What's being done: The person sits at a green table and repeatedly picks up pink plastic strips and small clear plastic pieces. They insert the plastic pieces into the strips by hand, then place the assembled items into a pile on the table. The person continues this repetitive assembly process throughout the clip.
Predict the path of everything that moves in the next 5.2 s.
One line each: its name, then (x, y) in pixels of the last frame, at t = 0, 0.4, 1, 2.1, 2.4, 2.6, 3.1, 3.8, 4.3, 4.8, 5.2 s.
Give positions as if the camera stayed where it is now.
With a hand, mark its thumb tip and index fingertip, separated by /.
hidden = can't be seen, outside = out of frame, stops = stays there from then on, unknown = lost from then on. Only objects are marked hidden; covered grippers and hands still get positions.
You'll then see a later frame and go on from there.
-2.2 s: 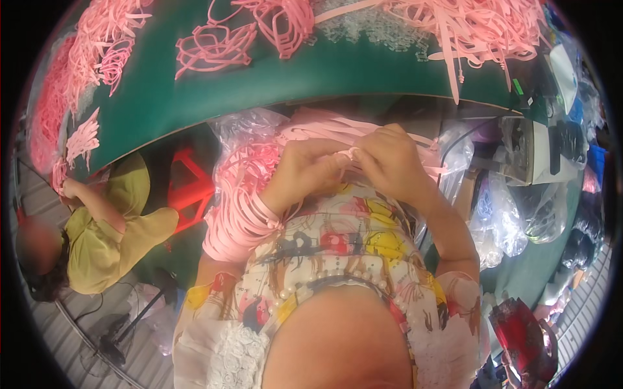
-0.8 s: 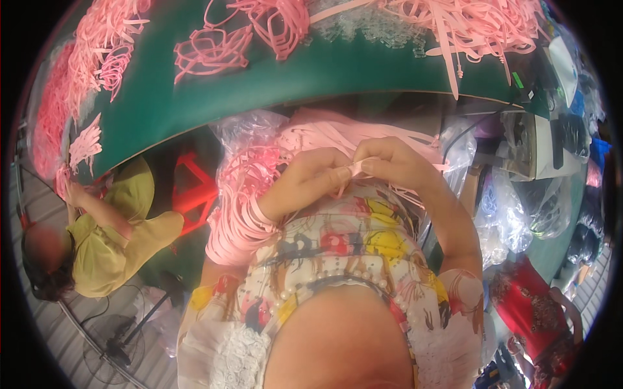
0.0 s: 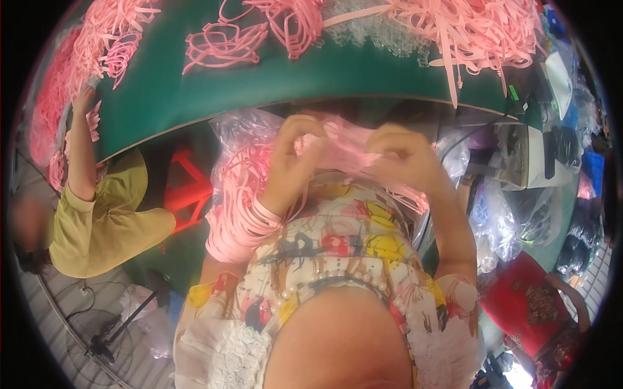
pink goggle frame: (378, 159) (395, 144) (375, 153) (381, 151) (374, 152) (366, 151) (358, 115) (368, 152) (369, 154) (405, 142) (407, 138)
pink silicone strap: (341, 151) (363, 153) (356, 155) (356, 137) (349, 138) (353, 130) hidden hidden (340, 149) (363, 149) (373, 153)
left hand: (319, 139)/(320, 138) (309, 121)/(330, 119) (311, 125)/(331, 121) (336, 134)/(360, 140) (343, 138)/(357, 143) (343, 130)/(351, 134) (335, 93)/(349, 100) (332, 136)/(340, 130) (317, 147)/(326, 142) (345, 158)/(348, 168) (356, 165)/(350, 173)
right hand: (374, 162)/(367, 151) (455, 182)/(438, 171) (429, 182)/(417, 177) (380, 174)/(392, 124) (377, 174)/(382, 128) (369, 173)/(377, 125) (352, 140)/(351, 85) (358, 174)/(355, 124) (366, 166)/(355, 135) (394, 161)/(380, 137) (391, 146)/(385, 145)

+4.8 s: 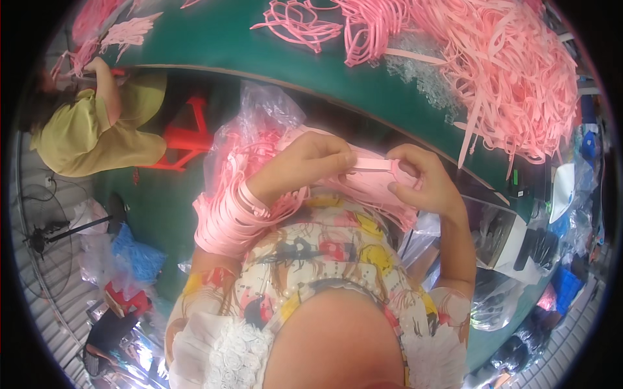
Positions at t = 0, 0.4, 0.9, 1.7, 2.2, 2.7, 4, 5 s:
pink goggle frame: (407, 174) (410, 173) (420, 177) (415, 172) (414, 172) (410, 176) (409, 187) (392, 184)
pink silicone strap: (371, 163) (376, 171) (385, 171) (382, 171) (380, 168) (374, 171) (387, 186) (361, 185)
clear plastic buckle: hidden hidden hidden hidden (389, 81) (387, 85) (379, 187) (367, 183)
left hand: (354, 161)/(351, 173) (360, 172)/(351, 177) (375, 149)/(365, 163) (390, 81)/(391, 71) (384, 90)/(383, 82) (382, 88)/(386, 76) (376, 187)/(377, 179) (354, 177)/(359, 172)
right hand: (391, 185)/(388, 161) (393, 173)/(388, 171) (407, 178)/(404, 178) (400, 177)/(400, 177) (397, 175)/(399, 176) (392, 179)/(394, 177) (395, 189)/(395, 186) (374, 186)/(376, 181)

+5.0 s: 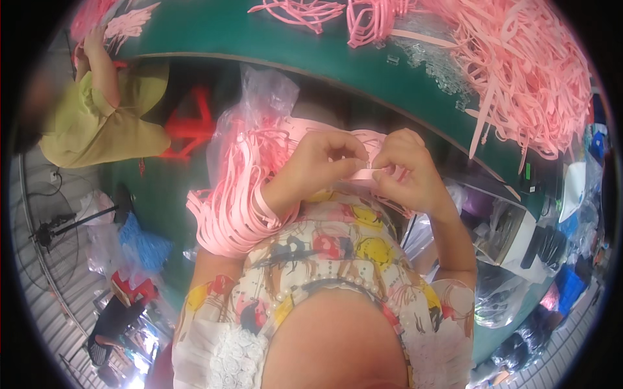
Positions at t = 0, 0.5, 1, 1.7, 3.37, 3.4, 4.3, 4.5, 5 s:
pink goggle frame: (397, 173) (390, 178) hidden hidden hidden hidden (269, 99) (235, 123) hidden
pink silicone strap: (364, 174) (366, 190) (353, 200) (336, 208) (346, 166) (345, 165) (263, 131) (218, 166) hidden
clear plastic buckle: (371, 172) hidden hidden (340, 198) hidden hidden hidden hidden hidden
left hand: (357, 165)/(362, 159) (355, 189)/(361, 180) (345, 200)/(347, 192) (329, 205)/(341, 209) (336, 167)/(340, 162) (335, 165)/(338, 158) (241, 115)/(259, 87) (292, 131)/(303, 112) (350, 134)/(362, 119)
right hand: (378, 175)/(380, 170) (376, 185)/(377, 182) (360, 197)/(361, 196) (345, 200)/(346, 194) (354, 169)/(349, 157) (353, 170)/(348, 158) (269, 171)/(266, 153) (219, 189)/(218, 175) outside

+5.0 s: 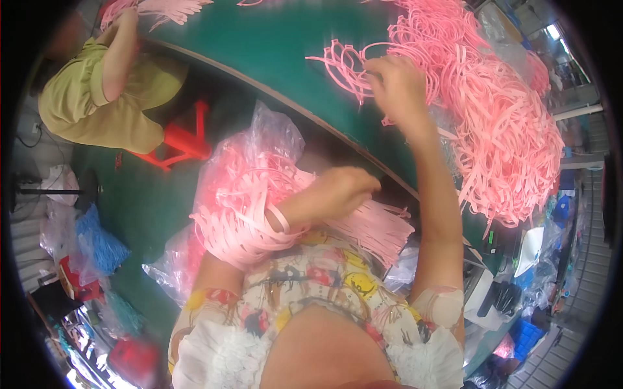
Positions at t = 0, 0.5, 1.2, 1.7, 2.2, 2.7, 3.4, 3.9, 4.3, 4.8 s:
pink goggle frame: (378, 53) (383, 59) (363, 220) (372, 222) (378, 241) (352, 230) (341, 224) (350, 219) (335, 223) (325, 226)
pink silicone strap: hidden hidden hidden hidden (386, 235) (410, 233) (357, 217) (354, 206) (346, 210) (347, 212)
left hand: (364, 196)/(376, 185) (344, 138)/(353, 113) (345, 212)/(352, 207) (354, 213)/(362, 208) (369, 235)/(376, 233) (349, 215)/(359, 216) (339, 209)/(344, 215) (345, 212)/(346, 213) (333, 209)/(336, 211) (326, 214)/(325, 220)
right hand: (372, 73)/(369, 66) (397, 79)/(395, 67) (380, 235)/(386, 227) (378, 240)/(379, 238) (393, 243)/(391, 234) (395, 249)/(397, 238) (362, 213)/(358, 221) (353, 216)/(364, 209) (352, 204)/(348, 209) (367, 204)/(356, 205)

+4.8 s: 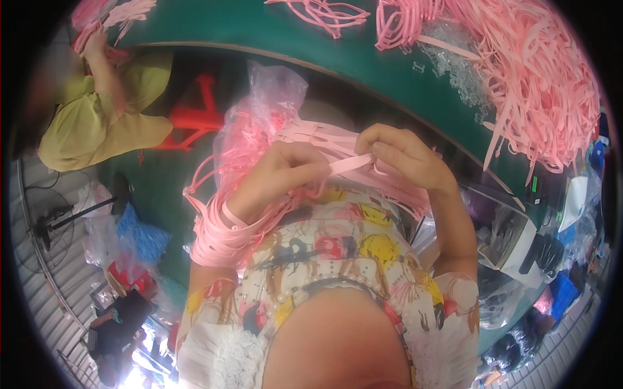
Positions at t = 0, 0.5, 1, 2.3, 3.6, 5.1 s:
pink goggle frame: (316, 187) (318, 192) hidden (328, 201) hidden hidden
pink silicone strap: (350, 163) (357, 171) (366, 180) (345, 181) (345, 186) (341, 171)
clear plastic buckle: (419, 67) (419, 67) (418, 67) (348, 178) hidden (340, 170)
left hand: (325, 169)/(326, 176) (336, 182)/(331, 188) (351, 187)/(347, 194) (343, 180)/(342, 189) (337, 180)/(336, 187) (334, 176)/(335, 168)
right hand: (374, 150)/(361, 153) (373, 159)/(360, 154) (421, 72)/(424, 60) (351, 181)/(342, 167) (357, 183)/(351, 175) (354, 174)/(354, 166)

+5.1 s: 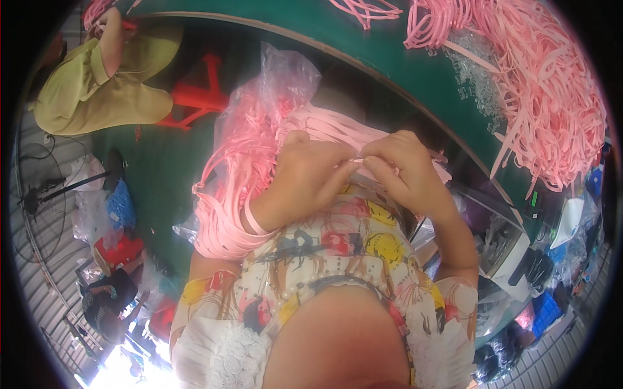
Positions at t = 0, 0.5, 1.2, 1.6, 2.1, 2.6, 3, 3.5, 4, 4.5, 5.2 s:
pink goggle frame: hidden hidden (333, 171) (359, 114) (488, 147) (367, 136) (383, 147) (386, 147) (386, 158) (424, 171) (437, 183)
pink silicone strap: (357, 161) (358, 167) (344, 150) (356, 137) (377, 145) (352, 140) (372, 128) (373, 131) (382, 144) (390, 157) (407, 176)
left hand: (349, 167)/(352, 158) (345, 173)/(349, 168) (335, 150)/(339, 155) (313, 145)/(325, 145) (296, 106)/(308, 97) (317, 99)/(339, 106) (360, 124)/(378, 122) (356, 131)/(376, 125) (378, 139)/(385, 130) (368, 147)/(373, 165) (391, 172)/(386, 169)
right hand: (370, 166)/(370, 158) (363, 159)/(363, 168) (352, 153)/(351, 142) (411, 132)/(399, 121) (539, 204)/(528, 202) (413, 172)/(405, 163) (368, 170)/(391, 117) (373, 178)/(395, 120) (370, 163)/(387, 115) (410, 183)/(412, 153) (417, 184)/(420, 182)

